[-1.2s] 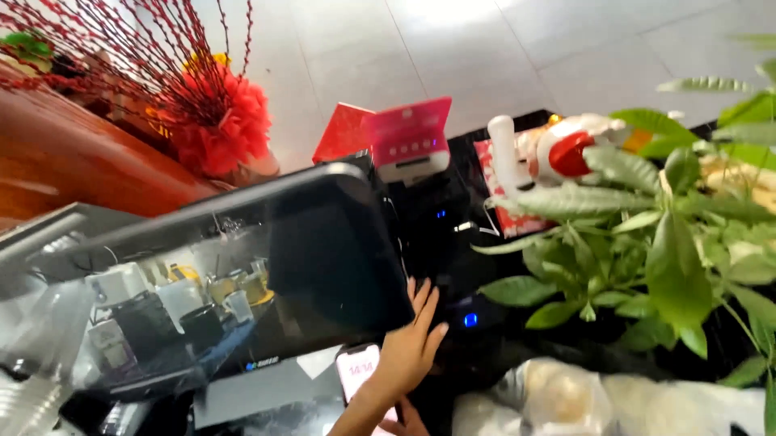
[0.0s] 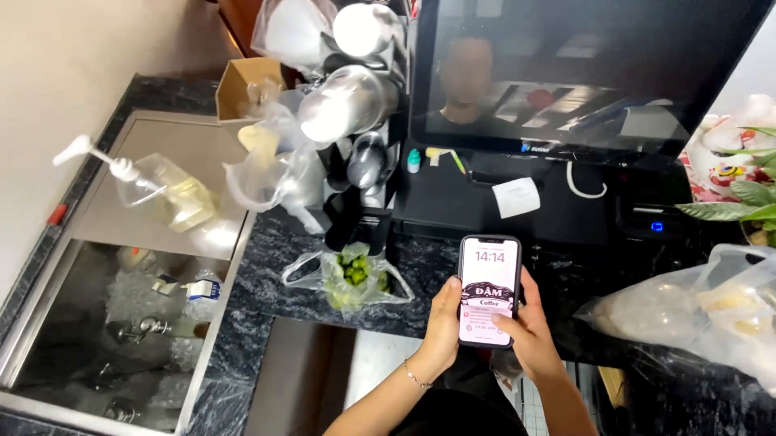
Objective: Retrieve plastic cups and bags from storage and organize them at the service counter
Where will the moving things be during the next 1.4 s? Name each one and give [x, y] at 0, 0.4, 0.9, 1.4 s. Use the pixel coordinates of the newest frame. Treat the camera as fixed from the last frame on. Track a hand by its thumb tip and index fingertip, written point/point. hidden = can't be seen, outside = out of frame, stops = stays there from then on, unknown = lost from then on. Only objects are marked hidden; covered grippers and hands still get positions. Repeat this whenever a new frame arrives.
black smartphone with pink screen: [489, 292] [464, 319] [461, 334] [438, 324]
left hand: [456, 281]/[474, 291] [428, 307]/[453, 305] [423, 324]/[437, 338] [404, 315]/[417, 325]
right hand: [494, 316]/[517, 267] [461, 354]/[493, 288] [458, 365]/[490, 302] [445, 366]/[467, 292]

